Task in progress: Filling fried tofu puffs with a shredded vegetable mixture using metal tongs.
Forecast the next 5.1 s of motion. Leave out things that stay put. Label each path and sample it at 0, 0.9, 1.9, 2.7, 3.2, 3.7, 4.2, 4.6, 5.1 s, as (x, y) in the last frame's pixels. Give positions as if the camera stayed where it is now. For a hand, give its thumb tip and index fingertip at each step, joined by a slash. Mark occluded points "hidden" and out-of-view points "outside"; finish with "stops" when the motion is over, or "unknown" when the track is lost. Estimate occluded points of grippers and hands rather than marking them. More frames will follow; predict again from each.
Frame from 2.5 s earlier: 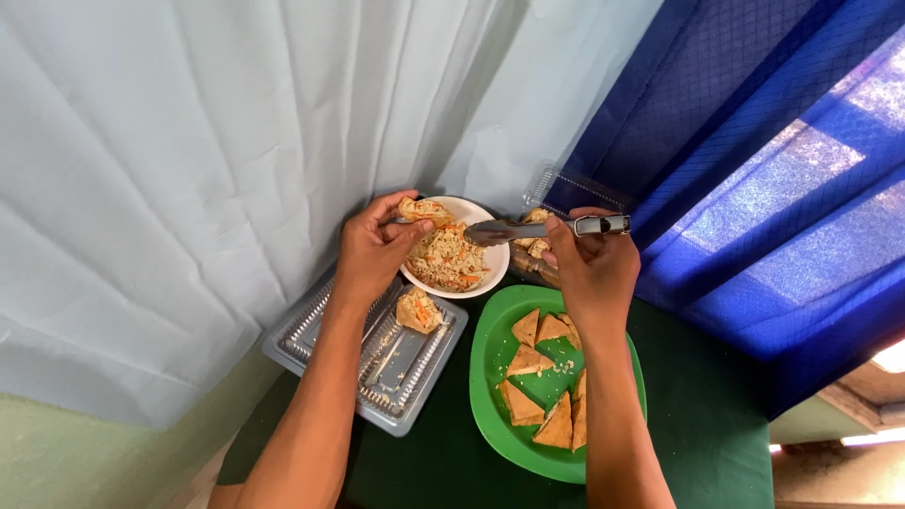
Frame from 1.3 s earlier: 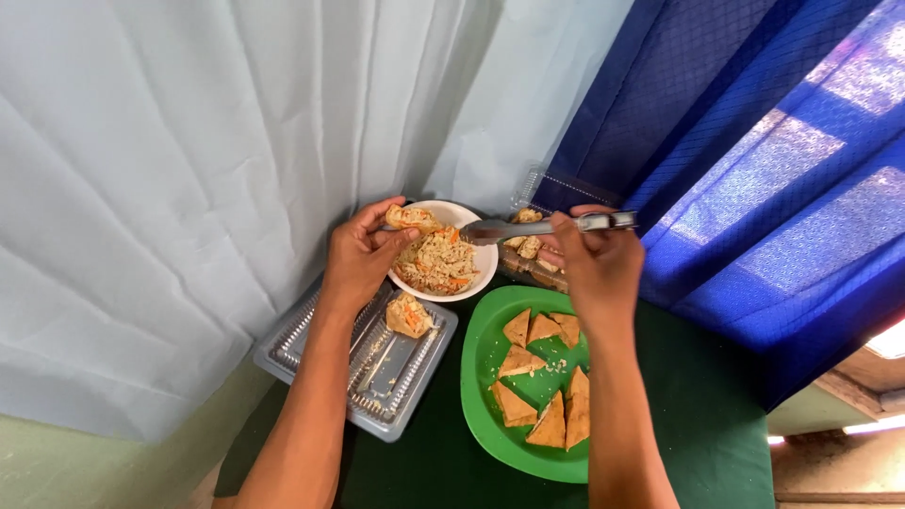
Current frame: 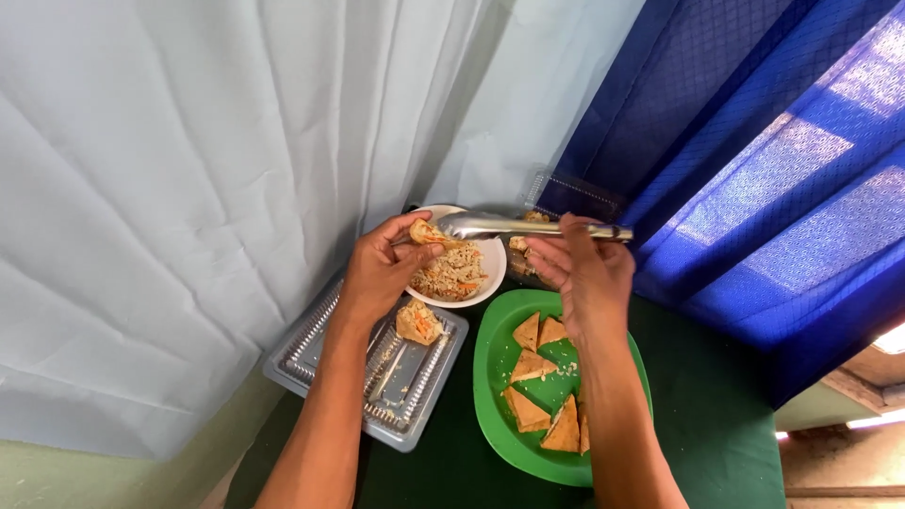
metal tongs: (534, 228) (525, 243) (543, 221) (551, 221) (522, 232) (555, 222) (528, 241) (528, 244) (579, 222)
left hand: (438, 256)/(426, 221) (427, 246)/(409, 210) (429, 255)/(420, 219) (440, 257)/(431, 219) (440, 256)/(431, 222) (432, 249)/(418, 214) (422, 241)/(409, 208) (425, 244)/(411, 213) (433, 252)/(421, 214)
right hand: (563, 214)/(559, 223) (527, 243)/(535, 237) (573, 215)/(582, 212) (587, 213)/(588, 212) (550, 219)/(543, 232) (586, 213)/(580, 224) (532, 230)/(547, 227) (529, 234)/(543, 229) (611, 209)/(618, 206)

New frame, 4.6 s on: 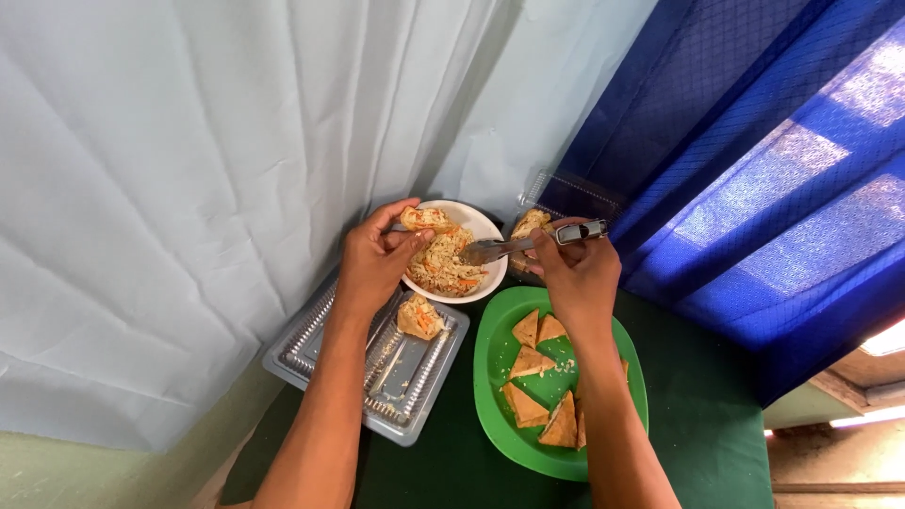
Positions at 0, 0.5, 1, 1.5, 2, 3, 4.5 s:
metal tongs: (533, 242) (585, 221) (563, 220) (534, 230) (545, 224) (570, 227) (529, 246)
stuffed fried tofu puff: (424, 219) (433, 227) (436, 229) (435, 234) (440, 234) (428, 224) (416, 220)
left hand: (430, 240)/(416, 208) (437, 247)/(425, 209) (441, 252)/(429, 213) (444, 255)/(437, 220) (442, 256)/(432, 220) (437, 244)/(422, 207) (421, 239)/(406, 207)
right hand: (534, 231)/(548, 228) (619, 209)/(624, 206) (594, 212)/(601, 208) (564, 218)/(566, 221) (585, 216)/(577, 220) (597, 209)/(598, 220) (525, 244)/(539, 234)

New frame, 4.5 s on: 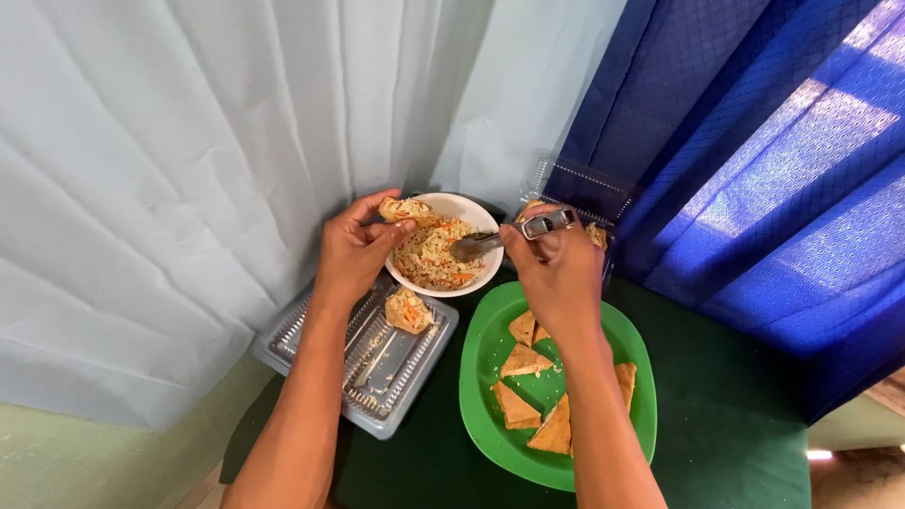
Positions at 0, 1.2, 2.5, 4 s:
metal tongs: (512, 235) (522, 210) (495, 223) (543, 217)
stuffed fried tofu puff: (406, 211) (418, 218) (417, 229) (410, 211)
left hand: (410, 229)/(396, 198) (425, 240)/(414, 200) (428, 246)/(424, 209) (415, 227)/(400, 195)
right hand: (506, 232)/(524, 221) (547, 197)/(565, 194) (525, 212)/(520, 225) (553, 206)/(579, 205)

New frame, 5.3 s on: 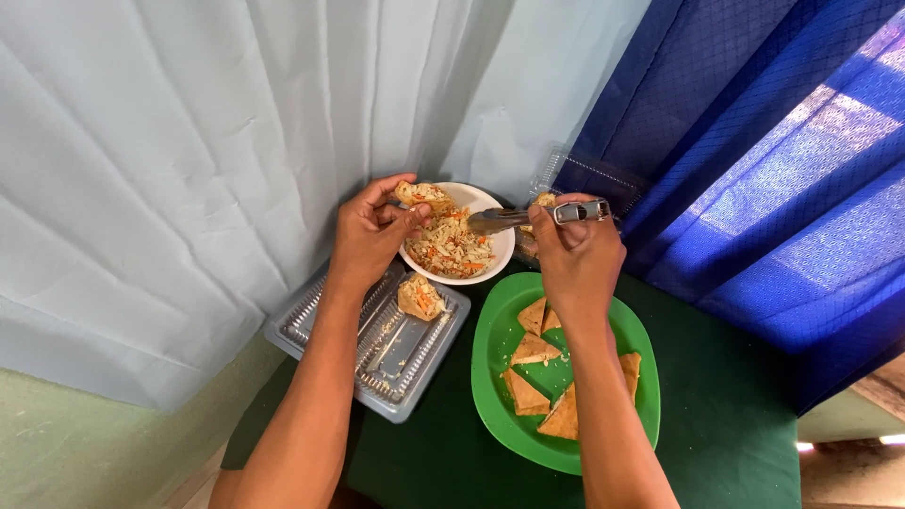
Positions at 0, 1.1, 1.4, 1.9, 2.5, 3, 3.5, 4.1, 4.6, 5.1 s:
metal tongs: (537, 216) (553, 206) (560, 191) (543, 196) (523, 212) (525, 215) (522, 215) (576, 205) (539, 217) (563, 210)
stuffed fried tofu puff: (423, 197) (425, 197) (429, 197) (429, 197) (440, 217) (445, 223) (443, 224) (436, 203) (429, 200) (429, 201)
left hand: (428, 209)/(414, 180) (428, 211)/(412, 180) (432, 218)/(416, 187) (431, 218)/(417, 186) (449, 231)/(443, 195) (456, 233)/(453, 198) (453, 233)/(453, 199) (434, 226)/(422, 189) (431, 216)/(418, 183) (431, 219)/(419, 184)
right hand: (537, 210)/(554, 206) (561, 196)/(580, 197) (597, 184)/(600, 191) (569, 182)/(581, 188) (553, 196)/(550, 213) (559, 200)/(552, 216) (552, 199)/(548, 216) (605, 193)/(608, 203) (543, 209)/(561, 208) (571, 202)/(588, 198)

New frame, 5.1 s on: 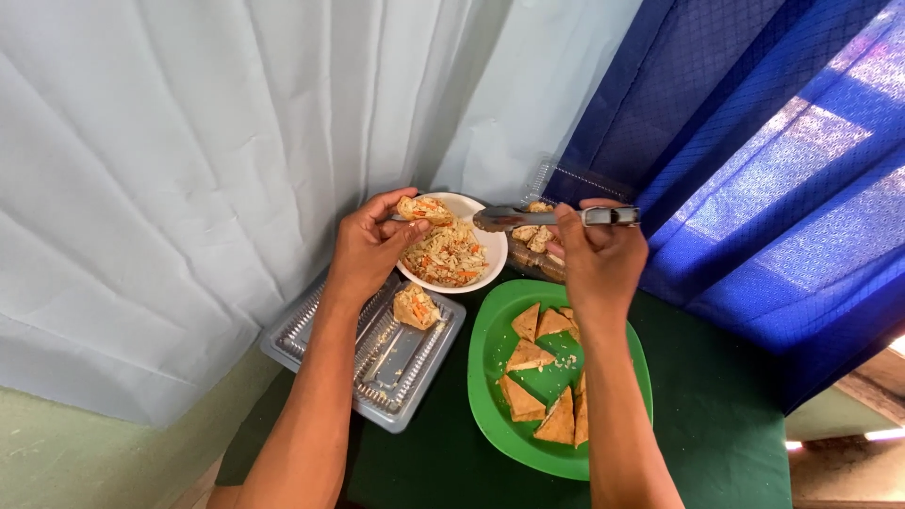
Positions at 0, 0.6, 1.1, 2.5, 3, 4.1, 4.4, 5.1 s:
metal tongs: (554, 218) (531, 220) (560, 206) (520, 225) (560, 208) (519, 221) (517, 219) (507, 233)
left hand: (425, 228)/(412, 194) (425, 228)/(411, 192) (432, 238)/(423, 202) (420, 226)/(407, 194) (426, 233)/(413, 198) (440, 241)/(433, 207) (441, 241)/(432, 207) (420, 230)/(408, 196)
right hand: (562, 210)/(578, 205) (536, 216)/(549, 212) (591, 193)/(595, 192) (517, 223)/(533, 214) (586, 200)/(595, 198) (546, 207)/(544, 224) (544, 204)/(544, 224) (516, 233)/(526, 230)

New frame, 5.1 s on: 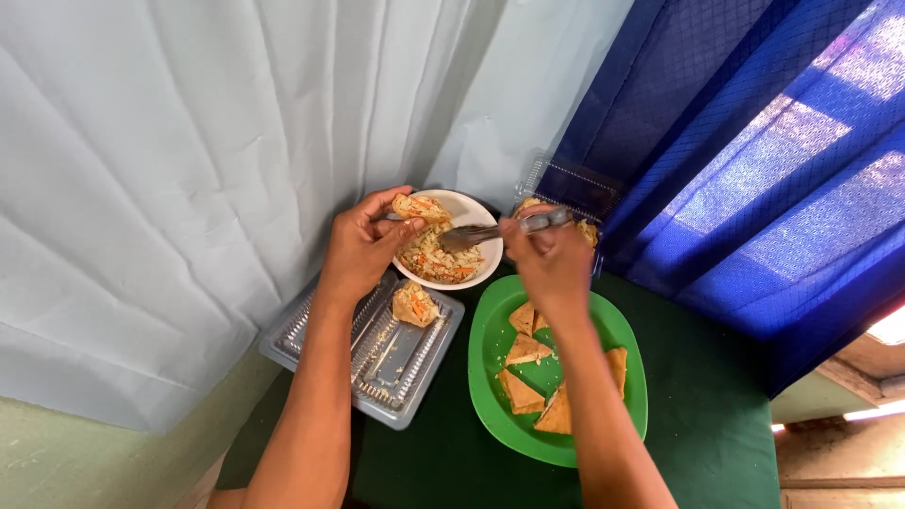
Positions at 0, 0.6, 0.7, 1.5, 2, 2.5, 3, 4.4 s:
metal tongs: (505, 229) (490, 228) (499, 222) (546, 210) (513, 223) (556, 211) (544, 204) (511, 215)
left hand: (418, 227)/(404, 193) (415, 214)/(397, 186) (413, 215)/(397, 188) (417, 219)/(399, 189) (419, 219)/(399, 187) (416, 220)/(396, 182) (429, 236)/(417, 198) (432, 235)/(425, 202)
right hand: (514, 229)/(524, 226) (493, 224)/(504, 225) (500, 218)/(511, 216) (553, 206)/(568, 201) (510, 221)/(522, 212) (571, 201)/(577, 196) (576, 191)/(579, 189) (545, 201)/(536, 214)

